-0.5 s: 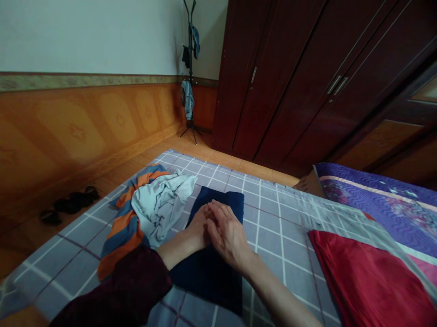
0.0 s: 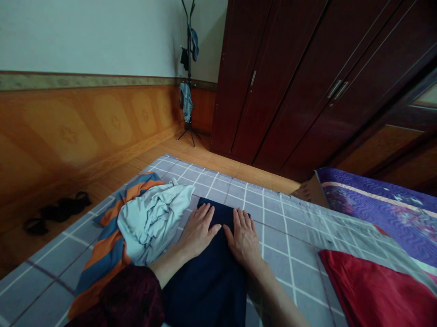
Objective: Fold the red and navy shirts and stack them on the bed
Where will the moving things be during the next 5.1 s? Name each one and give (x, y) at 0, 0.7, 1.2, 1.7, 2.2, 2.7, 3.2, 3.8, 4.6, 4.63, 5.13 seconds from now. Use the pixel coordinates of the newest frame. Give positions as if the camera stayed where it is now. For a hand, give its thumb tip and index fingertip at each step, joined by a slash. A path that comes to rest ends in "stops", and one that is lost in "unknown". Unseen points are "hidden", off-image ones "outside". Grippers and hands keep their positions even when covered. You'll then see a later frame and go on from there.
navy shirt: (212, 268) (212, 268) (212, 268) (212, 268) (212, 268) (212, 268) (212, 268) (215, 266) (261, 308) (260, 308) (259, 306)
left hand: (218, 224)/(214, 208) (216, 225)/(216, 211) (217, 229)/(213, 208) (215, 225)/(211, 207) (213, 223)/(212, 206) (213, 223)/(211, 206) (214, 223)/(210, 207) (210, 216)/(210, 208) (237, 231)/(231, 227) stops
right hand: (226, 226)/(235, 210) (221, 235)/(227, 216) (220, 237)/(229, 213) (216, 240)/(230, 214) (202, 256)/(216, 224) (190, 290)/(208, 243) outside/(229, 290) outside outside outside outside

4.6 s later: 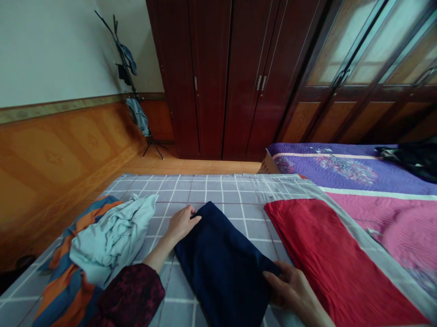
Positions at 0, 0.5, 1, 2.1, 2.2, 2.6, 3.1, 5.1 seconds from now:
navy shirt: (223, 263) (221, 262) (245, 256) (344, 267) (346, 264) (266, 202) stops
left hand: (199, 216)/(195, 216) (198, 216)/(196, 218) (222, 205)/(217, 204) (289, 204)/(285, 200) (287, 203)/(283, 198) (335, 226)/(336, 215) (341, 238)/(325, 210) (149, 219)/(153, 217)
right hand: (261, 270)/(264, 274) (263, 271)/(264, 277) (305, 281)/(295, 290) (405, 303)/(389, 300) (428, 316)/outside (347, 271)/(363, 252) (321, 266)/(339, 247) (205, 245)/(202, 229)

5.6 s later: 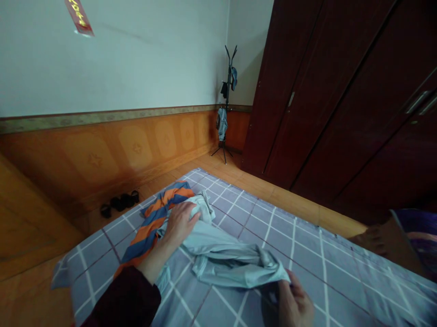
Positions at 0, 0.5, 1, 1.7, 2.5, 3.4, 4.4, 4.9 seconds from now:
light grey shirt: (215, 247) (226, 260) (227, 253) (239, 268) (242, 270) (247, 292) (260, 301) outside
left hand: (200, 215)/(201, 208) (209, 229)/(209, 218) (185, 200)/(183, 203) (233, 279)/(246, 239) (208, 226)/(209, 228) (227, 260)/(227, 253) (234, 269)/(228, 276) (243, 311)/(250, 297)
right hand: (277, 274)/(275, 266) (302, 268)/(303, 258) (315, 273)/(320, 268) (259, 280)/(260, 258) (322, 274)/(321, 274) outside (309, 278)/(309, 282) (278, 313)/(263, 283)

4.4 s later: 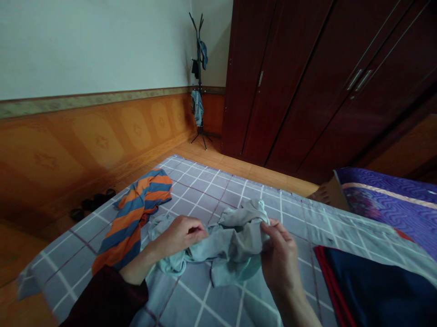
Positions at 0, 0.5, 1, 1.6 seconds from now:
light grey shirt: (222, 245) (215, 273) (200, 281) (193, 287)
left hand: (207, 232)/(204, 239) (210, 257)/(218, 247) (185, 244)/(191, 250) (186, 238)/(203, 229)
right hand: (261, 222)/(262, 226) (237, 251)/(225, 233) (221, 265)/(209, 246) (224, 295)/(239, 307)

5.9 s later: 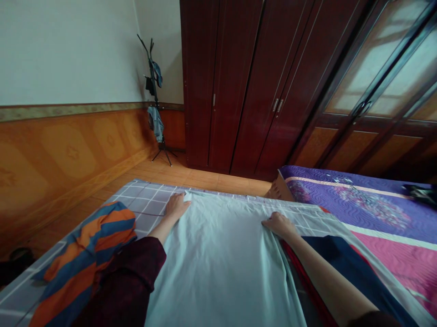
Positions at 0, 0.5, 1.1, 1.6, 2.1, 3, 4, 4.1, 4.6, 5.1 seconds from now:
light grey shirt: (222, 268) (224, 248) (221, 242) (219, 240) (220, 240) (218, 241) (220, 241) (221, 239) (220, 238) (224, 239)
left hand: (189, 202)/(186, 198) (182, 193)/(183, 185) (185, 187)/(186, 187) (188, 186)/(185, 190) (185, 192)/(187, 188) (186, 193)/(189, 190) (187, 191)/(187, 186) (187, 189)/(187, 186) (181, 189)/(183, 183) (189, 193)/(190, 192)
right hand: (266, 222)/(269, 221) (259, 203)/(258, 205) (260, 199)/(257, 201) (253, 199)/(250, 199) (256, 198)/(252, 197) (249, 198)/(250, 200) (269, 194)/(267, 197) (272, 194)/(269, 196) (270, 194)/(271, 196) (264, 198)/(263, 194)

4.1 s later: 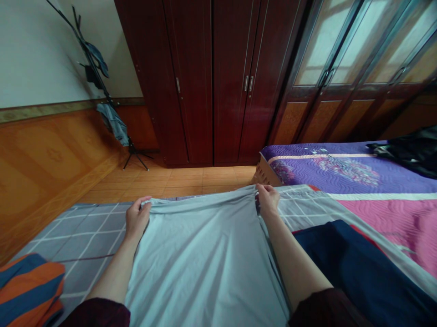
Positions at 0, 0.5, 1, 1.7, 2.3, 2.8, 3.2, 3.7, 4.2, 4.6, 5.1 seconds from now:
left hand: (149, 203)/(150, 197) (141, 205)/(145, 195) (153, 208)/(156, 206) (133, 200)/(133, 200) (140, 202)/(140, 204) (144, 211)/(145, 212) (147, 209)/(148, 212) (146, 206)/(142, 212) (141, 209)/(145, 205) (137, 210)/(148, 202) (152, 207)/(147, 197)
right hand: (257, 184)/(255, 188) (255, 185)/(257, 187) (249, 192)/(248, 186) (255, 188)/(253, 185) (249, 189)/(249, 187) (248, 192)/(246, 188) (251, 195)/(246, 189) (251, 194)/(247, 189) (251, 194)/(245, 189) (251, 192)/(247, 188) (248, 191)/(248, 186)

